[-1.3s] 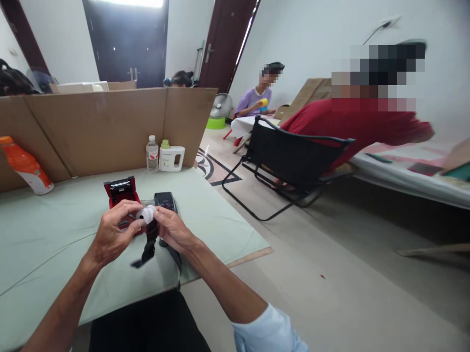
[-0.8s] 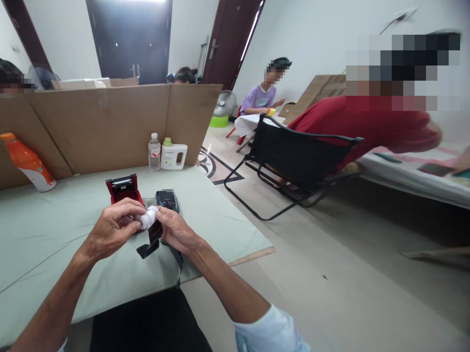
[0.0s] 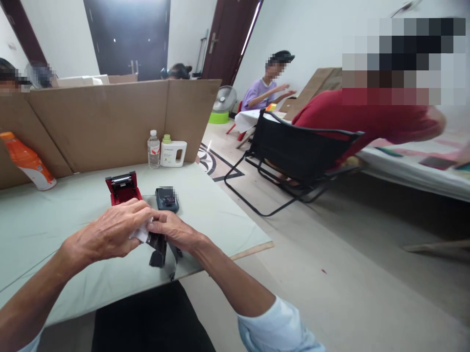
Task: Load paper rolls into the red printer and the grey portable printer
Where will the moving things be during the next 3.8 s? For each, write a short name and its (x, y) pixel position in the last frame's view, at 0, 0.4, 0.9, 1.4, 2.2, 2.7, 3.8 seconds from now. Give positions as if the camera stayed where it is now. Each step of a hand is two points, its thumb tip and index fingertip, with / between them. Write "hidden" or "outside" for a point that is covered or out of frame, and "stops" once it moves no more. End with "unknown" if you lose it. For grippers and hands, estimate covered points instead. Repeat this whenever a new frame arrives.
red and black printer: (124, 192) (124, 192) (124, 192) (124, 192) (124, 192) (124, 192) (125, 201)
paper roll with black strip: (144, 233) (148, 233) (147, 240) (145, 242) (124, 200) (127, 199) (126, 206)
left hand: (135, 233)/(157, 226) (145, 242)/(159, 219) (144, 247)/(168, 220) (144, 258)/(151, 223) (119, 203)/(124, 198) (121, 202)/(128, 197) (111, 188)/(108, 176)
right hand: (145, 226)/(142, 226) (151, 231)/(145, 232) (149, 238)/(145, 240) (149, 242)/(141, 239) (127, 225)/(128, 222) (131, 224)/(133, 221) (134, 228)/(136, 226)

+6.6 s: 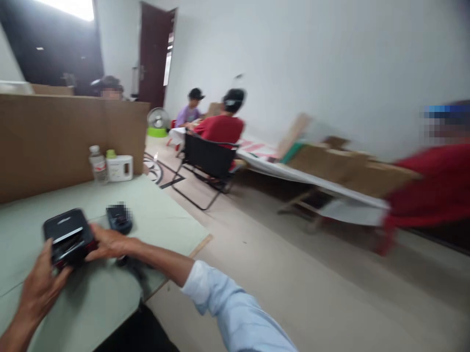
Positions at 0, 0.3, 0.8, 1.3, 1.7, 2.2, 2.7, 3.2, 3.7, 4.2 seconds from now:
red and black printer: (70, 239) (69, 247) (67, 249) (67, 249) (68, 249) (68, 250) (65, 252) (61, 248) stops
right hand: (85, 266)/(83, 232) (84, 271)/(78, 237) (91, 263)/(77, 237) (92, 260)/(79, 241) (136, 218)/(134, 216) (143, 225)/(141, 227) (141, 224)/(139, 226) (139, 220)/(138, 220) stops

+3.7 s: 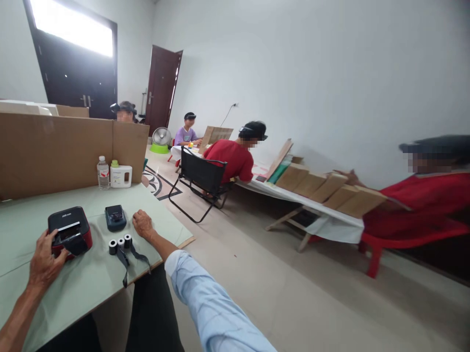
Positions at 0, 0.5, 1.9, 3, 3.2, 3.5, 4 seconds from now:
red and black printer: (70, 233) (72, 232) (74, 236) (79, 226) stops
left hand: (67, 245)/(59, 230) (66, 244)/(59, 229) (67, 247)/(61, 233) (75, 249)/(64, 231) (75, 252)/(59, 231) (73, 256)/(56, 236) (81, 290)/(75, 269)
right hand: (134, 219)/(134, 220) (134, 218)/(134, 219) (136, 223)/(134, 224) (94, 238)/(89, 220) (93, 241)/(87, 221) (97, 235)/(92, 216) (123, 211)/(122, 207)

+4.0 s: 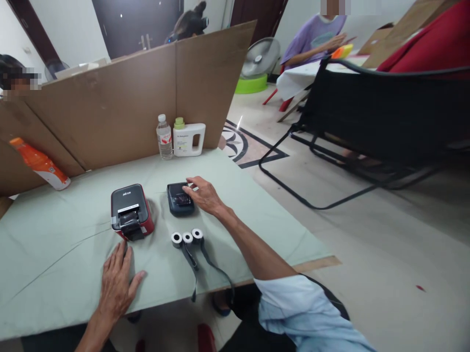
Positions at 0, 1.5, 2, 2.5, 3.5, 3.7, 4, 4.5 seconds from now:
left hand: (139, 270)/(132, 248) (350, 315)/(390, 292) (322, 317)/(345, 288) (359, 338)/(335, 300) (350, 304)/(318, 309) outside outside outside
right hand: (184, 187)/(182, 181) (196, 145)/(197, 142) (245, 99)/(242, 105) (261, 97)/(255, 100) unknown

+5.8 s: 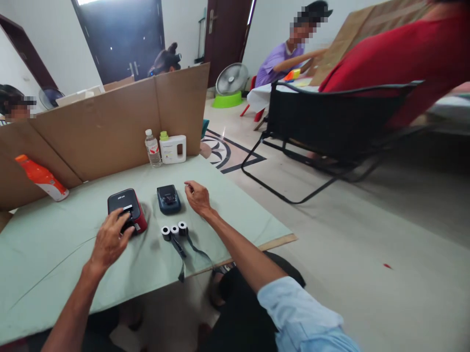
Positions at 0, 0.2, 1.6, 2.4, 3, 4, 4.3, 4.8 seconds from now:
red and black printer: (128, 212) (128, 212) (125, 214) (125, 215) (125, 213) (125, 214) (126, 213) (119, 219)
left hand: (133, 227)/(134, 216) (126, 221)/(122, 208) (119, 228)/(113, 211) (118, 235)/(115, 218) (120, 233)/(114, 217) (120, 234)/(115, 218) (120, 234)/(114, 216) (124, 236)/(116, 216)
right hand: (187, 186)/(182, 183) (180, 190)/(174, 188) (142, 225)/(135, 204) (143, 225)/(134, 202) (142, 226)/(134, 202) (142, 227)/(136, 203) (142, 227)/(136, 204) (140, 234)/(133, 211)

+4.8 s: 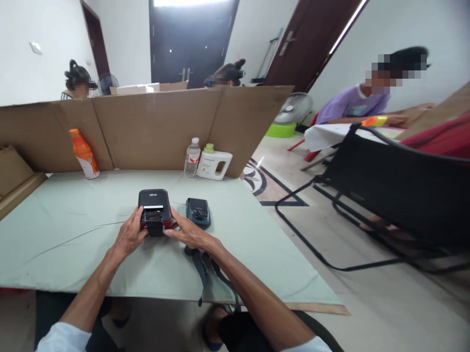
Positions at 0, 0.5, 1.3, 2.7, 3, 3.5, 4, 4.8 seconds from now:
red and black printer: (155, 211) (124, 211) (107, 222) (110, 218) (111, 219) (110, 218) (110, 216) (116, 207)
left hand: (145, 228)/(143, 206) (118, 230)/(114, 208) (100, 240)/(96, 220) (99, 236)/(98, 222) (99, 236)/(98, 222) (99, 236)/(98, 223) (99, 235)/(97, 221) (140, 227)/(146, 218)
right hand: (165, 233)/(162, 207) (131, 233)/(130, 207) (116, 241)/(115, 217) (121, 240)/(118, 213) (121, 240)/(118, 213) (121, 240)/(119, 213) (122, 243)/(117, 221) (214, 209)/(208, 211)

